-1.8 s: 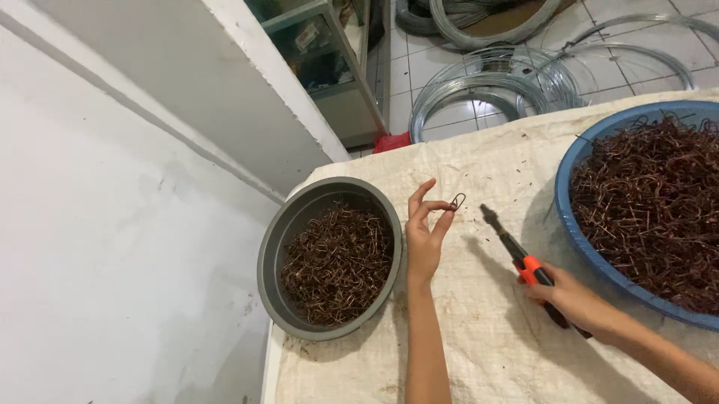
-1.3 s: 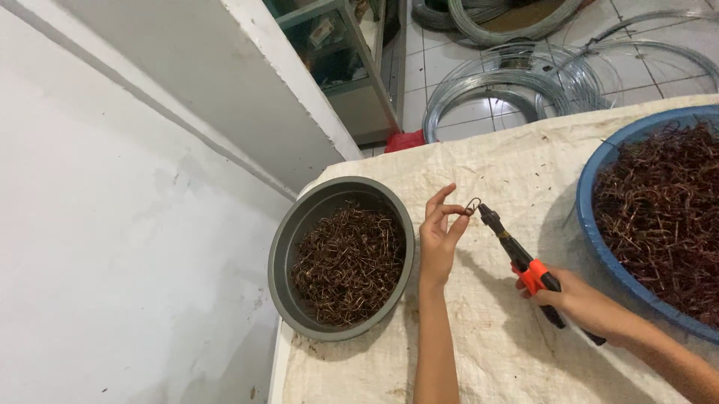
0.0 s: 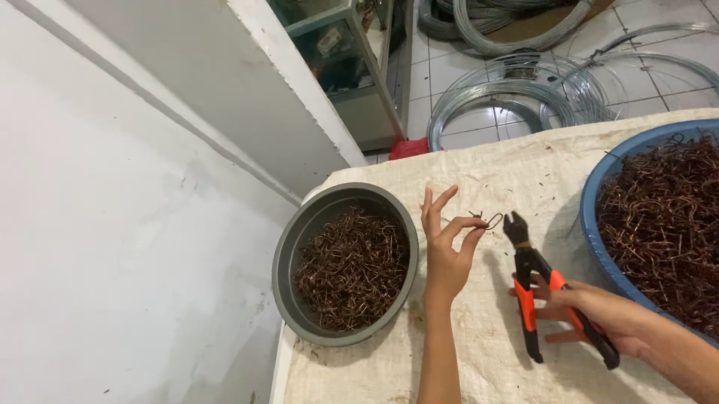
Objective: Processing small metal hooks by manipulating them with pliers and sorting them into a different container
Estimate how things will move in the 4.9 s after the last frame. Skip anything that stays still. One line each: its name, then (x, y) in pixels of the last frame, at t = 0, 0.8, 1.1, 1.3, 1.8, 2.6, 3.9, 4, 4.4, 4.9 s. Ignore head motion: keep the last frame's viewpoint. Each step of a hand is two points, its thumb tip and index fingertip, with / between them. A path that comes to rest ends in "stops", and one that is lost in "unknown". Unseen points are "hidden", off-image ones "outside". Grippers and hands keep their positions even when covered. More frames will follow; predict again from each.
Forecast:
black and orange cutting pliers: (537, 281) (539, 278) (548, 283) (551, 279) (552, 272) (552, 274) (536, 280) (536, 283) stops
small bent wire hook: (490, 221) (479, 218) (484, 217) (493, 224) (501, 255) (494, 231) (481, 212) (480, 214) (481, 220) (483, 221)
left hand: (481, 226)/(486, 227) (472, 224)/(475, 227) (479, 226)/(481, 228) (489, 233)/(490, 236) (478, 248)/(476, 243) (484, 235)/(483, 241) (471, 219)/(467, 227) (467, 221)/(466, 226) (467, 218)/(472, 222) (468, 220)/(471, 221)
right hand: (535, 296)/(512, 282) (546, 305)/(550, 309) (555, 312)/(527, 304) (554, 305)/(529, 300) (559, 298)/(533, 291) (554, 298)/(534, 290) (542, 313)/(526, 305) (541, 316)/(527, 307) (539, 310)/(521, 307) (545, 306)/(524, 311)

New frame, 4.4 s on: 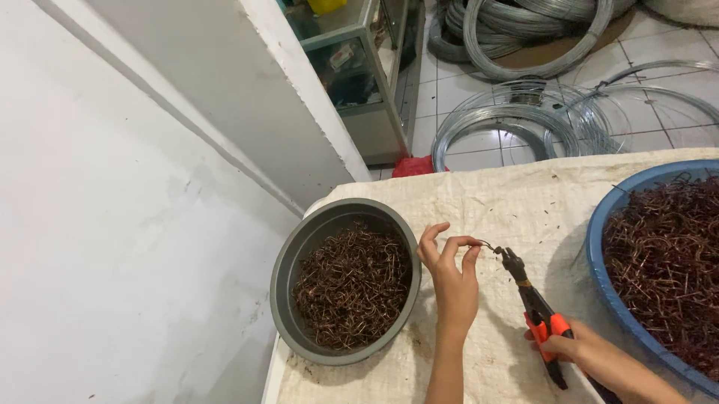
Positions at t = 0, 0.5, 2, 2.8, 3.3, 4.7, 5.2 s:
black and orange cutting pliers: (541, 314) (545, 318) (550, 319) (538, 314) (551, 328) (538, 326) (538, 326)
small bent wire hook: (490, 247) (492, 249) (504, 250) (487, 260) (476, 270) (488, 267) (487, 268)
left hand: (476, 244)/(480, 248) (476, 246)/(479, 247) (496, 253)/(496, 255) (485, 251)/(479, 257) (472, 246)/(468, 245) (491, 253)/(485, 254) (487, 254)/(482, 252)
right hand: (543, 342)/(524, 337) (550, 338)/(528, 342) (543, 331)/(532, 335) (542, 337)/(541, 304) (554, 355)/(555, 325) (540, 353)/(528, 341) (538, 353)/(537, 347)

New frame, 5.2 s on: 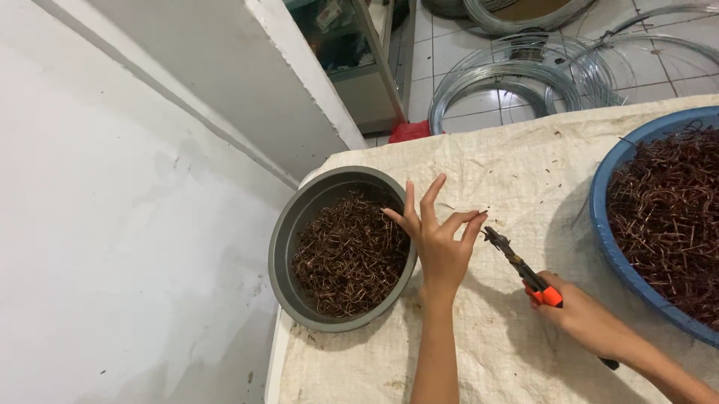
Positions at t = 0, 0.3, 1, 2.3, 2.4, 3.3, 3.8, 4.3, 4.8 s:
black and orange cutting pliers: (537, 285) (538, 282) (541, 277) (535, 283) (535, 283) (550, 307) (514, 289) (505, 289) (511, 287)
left hand: (485, 215)/(481, 214) (482, 211)/(481, 216) (493, 205)/(479, 216) (500, 211)/(487, 215) (498, 209)/(484, 215) (665, 201)/(635, 183) (477, 221)/(472, 209) (379, 241)/(366, 251) (367, 241)/(364, 252)
right hand: (536, 311)/(535, 306) (541, 309)/(527, 298) (543, 304)/(531, 298) (520, 300)/(526, 301) (518, 299)/(530, 299) (536, 303)/(507, 301) (517, 317)/(485, 307) (497, 294)/(467, 286) (521, 317)/(488, 302)

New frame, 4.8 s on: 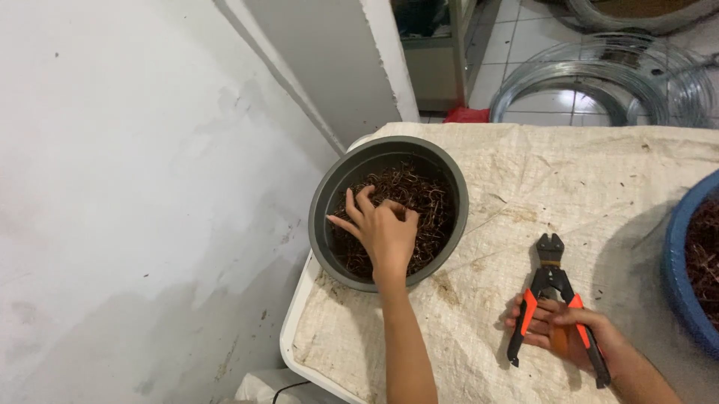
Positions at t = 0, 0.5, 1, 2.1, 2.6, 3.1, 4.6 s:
black and orange cutting pliers: (552, 292) (580, 259) (586, 265) stops
small bent wire hook: hidden (531, 212) (579, 221) (553, 231) (551, 232) (549, 235) (547, 228)
left hand: (416, 212)/(411, 222) (528, 234)/(518, 225) (571, 231)/(565, 223) (538, 221)/(544, 219) (533, 220)/(538, 224) stops
right hand: (556, 324)/(521, 301) (570, 279)/(539, 264) (580, 283)/(547, 268) (582, 279)/(547, 266) stops

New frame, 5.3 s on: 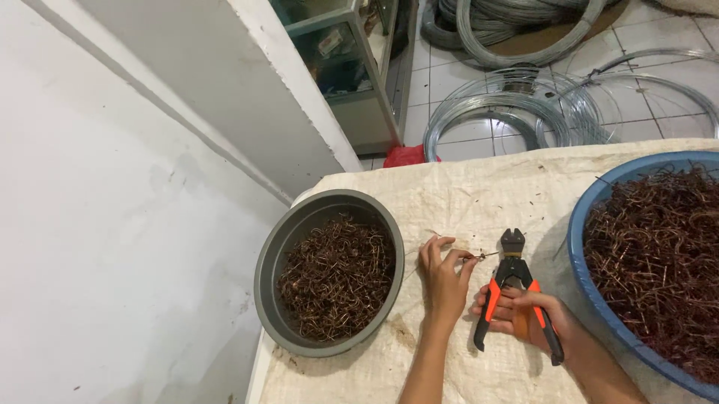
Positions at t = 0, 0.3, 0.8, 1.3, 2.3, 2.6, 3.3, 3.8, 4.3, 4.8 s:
black and orange cutting pliers: (513, 282) (513, 282) (512, 281) (514, 284) (511, 303) (511, 297) (521, 298) stops
small bent wire hook: (483, 256) (481, 256) (480, 234) (471, 239) (469, 229) (471, 230) (473, 229) (487, 238) (492, 243) (488, 244)
left hand: (474, 261)/(469, 259) (475, 263)/(469, 265) (474, 247)/(474, 249) (465, 247)/(466, 250) (452, 236)/(459, 239) (453, 236)/(460, 238) (457, 242)/(462, 235) (475, 252)/(484, 245) (478, 255)/(488, 257) (496, 261)/(488, 243)
right hand: (512, 301)/(484, 288) (510, 299)/(482, 292) (510, 299)/(480, 293) (510, 301)/(483, 289) (517, 332)/(483, 299) (498, 320)/(479, 283) (501, 312)/(494, 290) (501, 312)/(490, 290) (505, 316)/(509, 321) (499, 313)/(504, 312)

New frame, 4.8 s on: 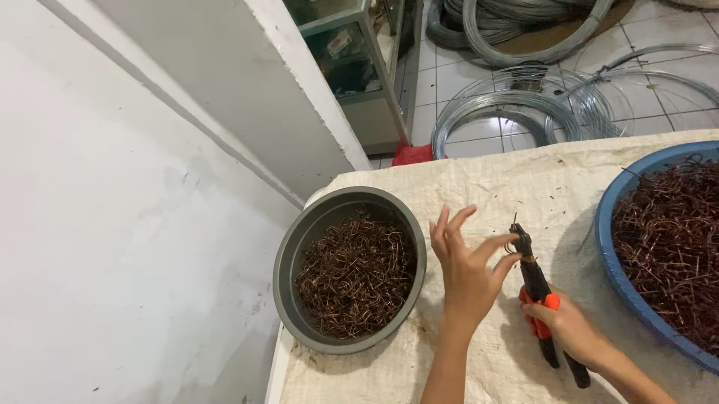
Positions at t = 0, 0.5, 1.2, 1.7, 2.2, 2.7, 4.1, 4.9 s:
black and orange cutting pliers: (540, 294) (539, 298) (551, 297) (550, 290) (542, 299) (543, 309) (555, 321) (547, 322)
small bent wire hook: (511, 238) (506, 238) (491, 246) (486, 255) (478, 259) (483, 259) (503, 253) (502, 250)
left hand: (523, 254)/(515, 235) (514, 251)/(516, 255) (479, 242)/(478, 226) (480, 245)/(480, 242) (476, 248)/(475, 253) (484, 246)/(490, 237) (501, 243)/(502, 235) (498, 238)/(496, 241)
right hand: (522, 308)/(527, 307) (525, 311)/(528, 312) (544, 316)/(546, 292) (558, 326)/(565, 280) (554, 332)/(556, 288) (552, 336)/(549, 306) (549, 344)/(534, 341) (540, 342)/(523, 335)

